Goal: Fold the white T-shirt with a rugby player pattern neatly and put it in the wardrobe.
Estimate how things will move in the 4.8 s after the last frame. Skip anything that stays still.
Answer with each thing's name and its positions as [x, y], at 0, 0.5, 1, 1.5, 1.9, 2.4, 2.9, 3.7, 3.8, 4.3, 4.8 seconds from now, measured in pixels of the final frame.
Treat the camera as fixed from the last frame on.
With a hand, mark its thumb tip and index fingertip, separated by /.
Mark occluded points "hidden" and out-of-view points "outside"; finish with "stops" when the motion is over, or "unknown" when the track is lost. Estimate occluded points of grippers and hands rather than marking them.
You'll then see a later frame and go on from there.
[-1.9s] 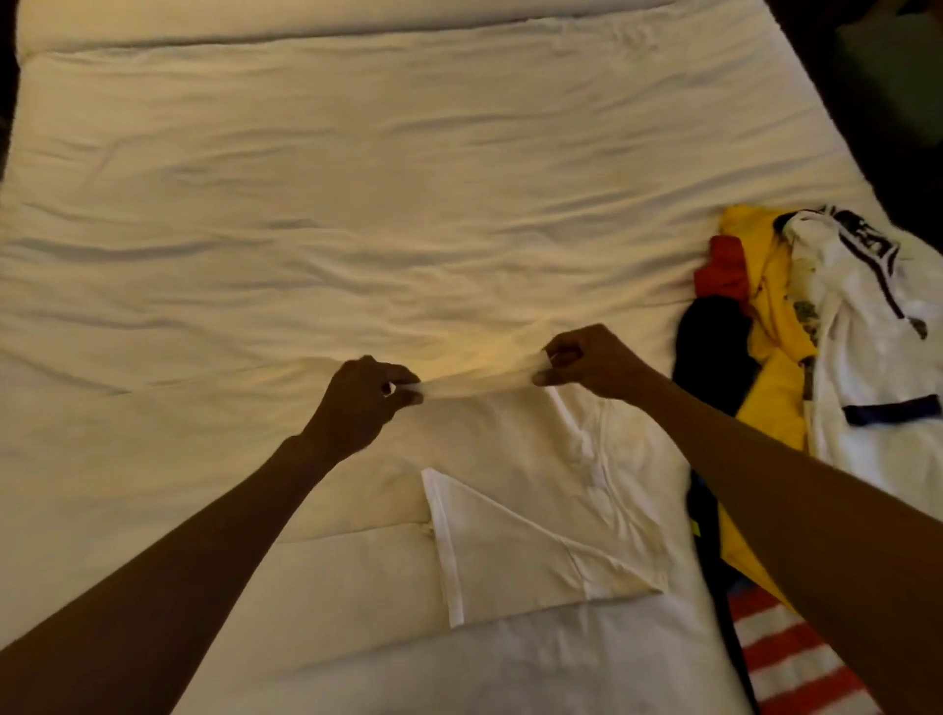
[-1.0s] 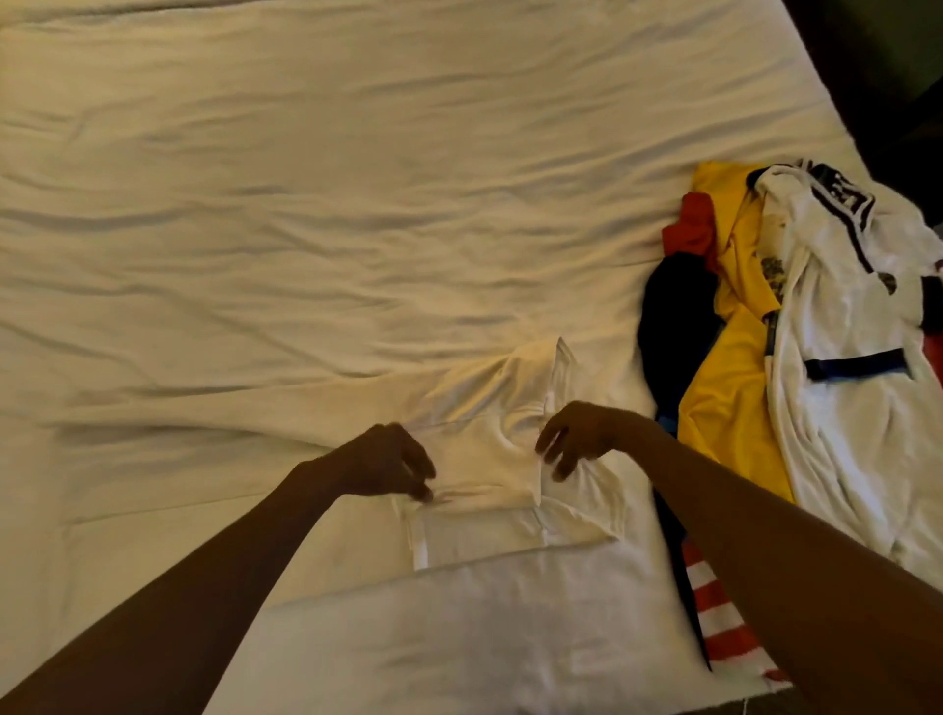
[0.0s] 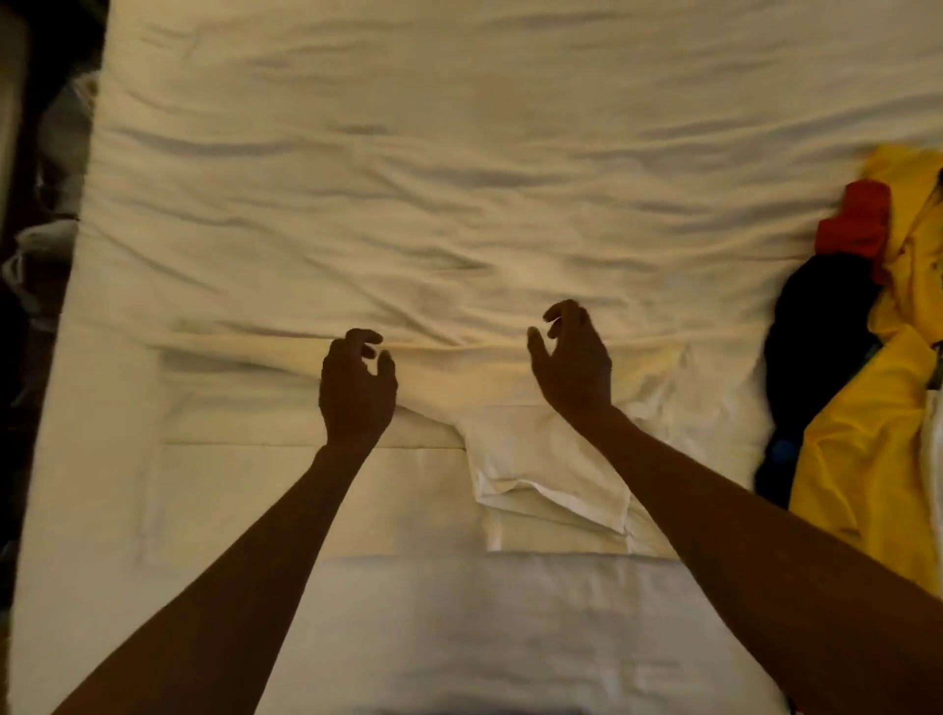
white T-shirt with rugby player print: [420, 450] [413, 452] [377, 450] [393, 464] [396, 467] [383, 472] [404, 464] [410, 465] [410, 465] [412, 462] [430, 463]
left hand: [385, 353]/[378, 341] [168, 325]/[172, 348] [150, 342]/[153, 353] [165, 437]/[146, 454] [151, 443]/[135, 458] [216, 447]/[195, 434] [332, 452]/[331, 447] [325, 480]/[325, 458] [341, 458]/[343, 438] [497, 417]/[507, 396] [503, 421]/[510, 392]
right hand: [534, 331]/[548, 322] [309, 384]/[322, 350] [298, 350]/[312, 355] [354, 450]/[331, 416] [390, 436]/[370, 409] [438, 460]/[461, 437] [505, 460]/[504, 457] [566, 446]/[600, 433] [605, 443]/[645, 437] [613, 454]/[658, 458] [642, 501]/[655, 515]

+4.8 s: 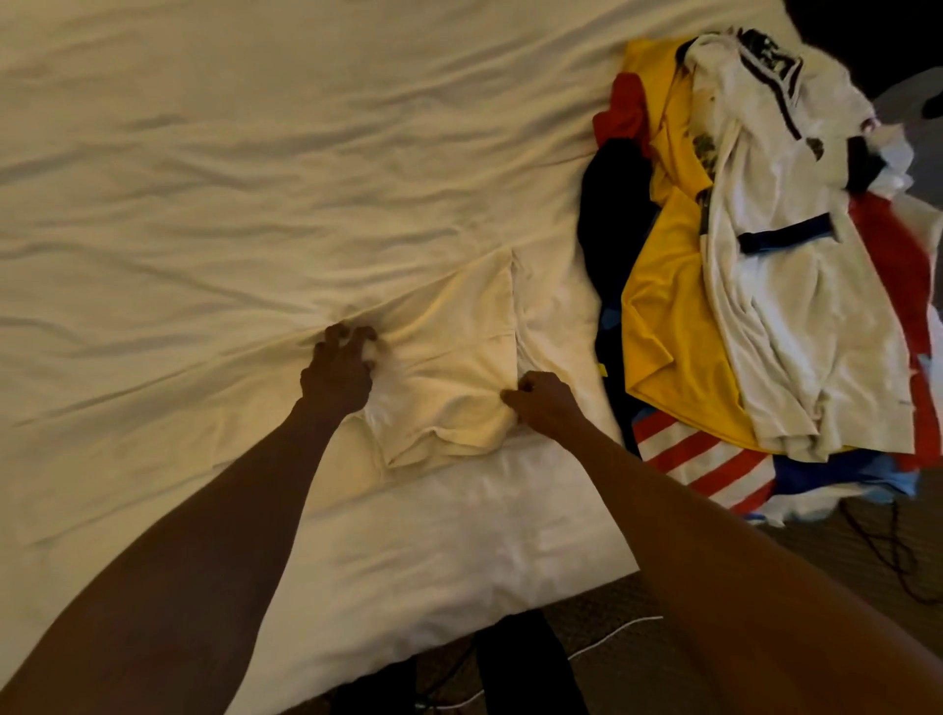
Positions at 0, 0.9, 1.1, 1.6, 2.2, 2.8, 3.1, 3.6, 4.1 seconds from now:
white T-shirt with rugby player print: [302, 420] [304, 418] [299, 421] [306, 424] [266, 441] [203, 464] [194, 491] [185, 476] [190, 484]
left hand: [370, 366]/[371, 339] [401, 343]/[386, 300] [388, 333]/[369, 293] [240, 397]/[220, 361] [58, 450]/[16, 421] [20, 534]/outside [38, 559]/[38, 552] [53, 569]/[25, 528] [43, 576]/[29, 583]
right hand: [502, 394]/[514, 402] [437, 316]/[444, 274] [452, 293]/[473, 256] [289, 365]/[303, 330] [159, 440]/[157, 394] [0, 462]/[13, 420] outside [19, 485]/outside [2, 455]/outside

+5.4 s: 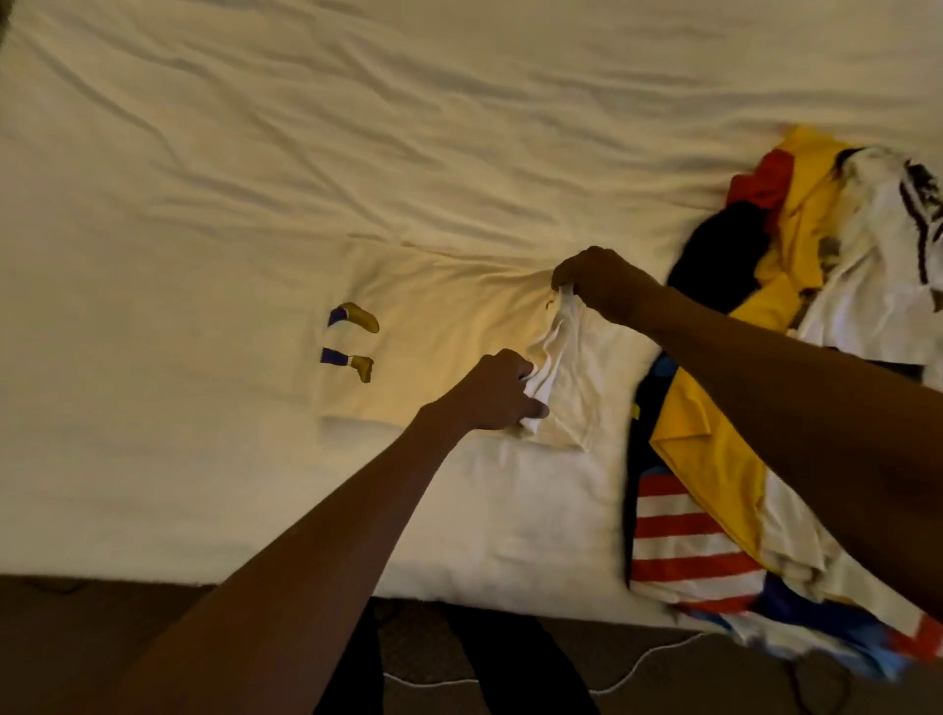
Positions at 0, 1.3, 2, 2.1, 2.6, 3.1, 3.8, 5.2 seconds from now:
white T-shirt with rugby player print: [449, 342] [467, 340] [470, 336] [468, 326] [386, 192] hidden hidden hidden
left hand: [547, 412]/[511, 394] [572, 461]/[570, 421] [558, 400]/[572, 375] [549, 380]/[555, 354] [286, 100]/[306, 93] unknown
right hand: [592, 293]/[563, 287] [561, 279]/[586, 254] [588, 273]/[573, 280] [592, 278]/[575, 283] [577, 162]/[556, 157] unknown

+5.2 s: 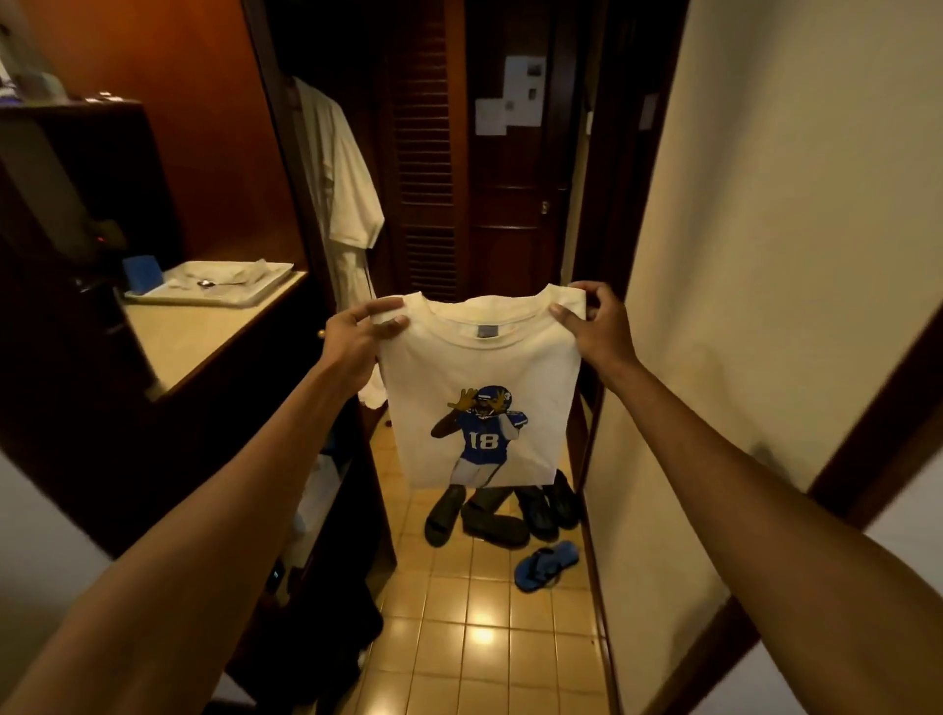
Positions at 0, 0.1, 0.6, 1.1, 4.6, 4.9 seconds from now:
white T-shirt with rugby player print: [480, 395] [477, 367] [470, 257] [451, 231] [273, 405] [274, 404]
left hand: [406, 321]/[403, 308] [410, 293]/[407, 281] [426, 208]/[422, 201] [410, 200]/[405, 194] [260, 404]/[244, 408] [262, 405]/[249, 414]
right hand: [555, 304]/[570, 286] [543, 279]/[557, 263] [515, 201]/[527, 192] [475, 185]/[483, 179] [270, 400]/[258, 396] [278, 394]/[268, 394]

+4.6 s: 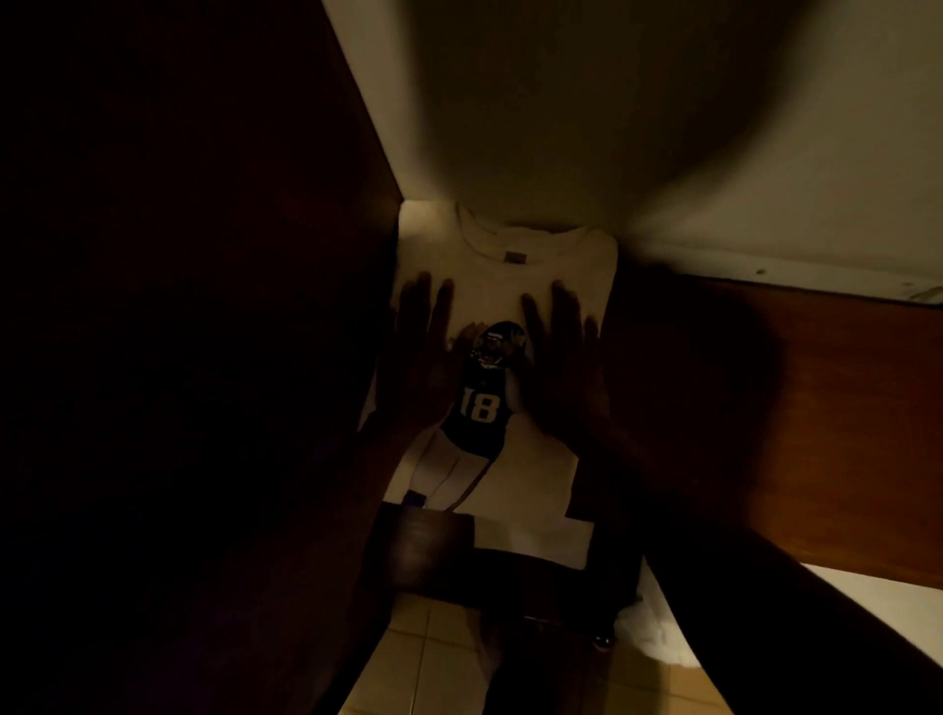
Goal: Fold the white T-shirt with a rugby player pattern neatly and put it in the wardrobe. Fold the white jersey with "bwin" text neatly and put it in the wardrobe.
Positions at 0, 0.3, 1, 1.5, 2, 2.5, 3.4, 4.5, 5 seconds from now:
white T-shirt with rugby player print: [489, 369] [489, 372] [506, 492] [506, 492] hidden hidden hidden hidden hidden
left hand: [468, 332]/[443, 285] [464, 342]/[437, 306] unknown
right hand: [511, 351]/[532, 300] [528, 377]/[544, 333] unknown

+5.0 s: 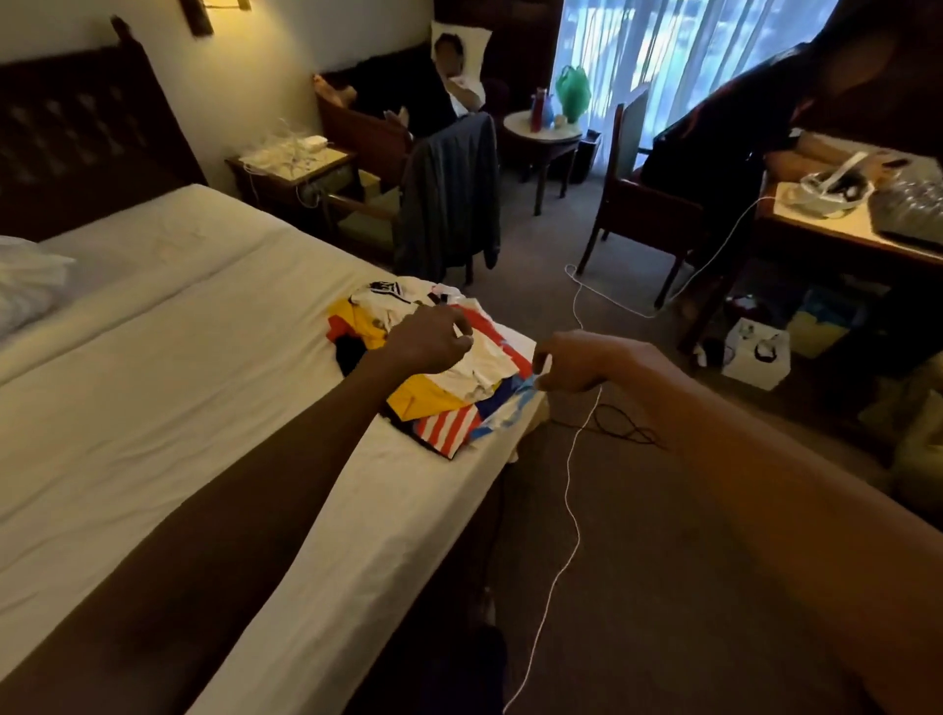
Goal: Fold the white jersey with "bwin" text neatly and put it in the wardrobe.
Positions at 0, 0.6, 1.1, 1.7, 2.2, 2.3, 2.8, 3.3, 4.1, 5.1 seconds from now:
white bwin jersey: [457, 358] [457, 358] [457, 358] [434, 363] [432, 357] [431, 344] [383, 283] [221, 235] [8, 369] outside
left hand: [473, 338]/[467, 336] [443, 238]/[441, 240] [397, 263]/[395, 265] [375, 276]/[368, 277] [364, 283]/[363, 286] [355, 280]/[352, 278] [293, 217]/[296, 236] [81, 145]/[78, 174] outside outside
right hand: [538, 381]/[536, 369] [485, 263]/[483, 262] [421, 262]/[423, 263] [388, 278]/[388, 274] [384, 270]/[388, 277] [388, 255]/[390, 263] [348, 184]/[351, 194] [202, 112]/[210, 120] outside outside

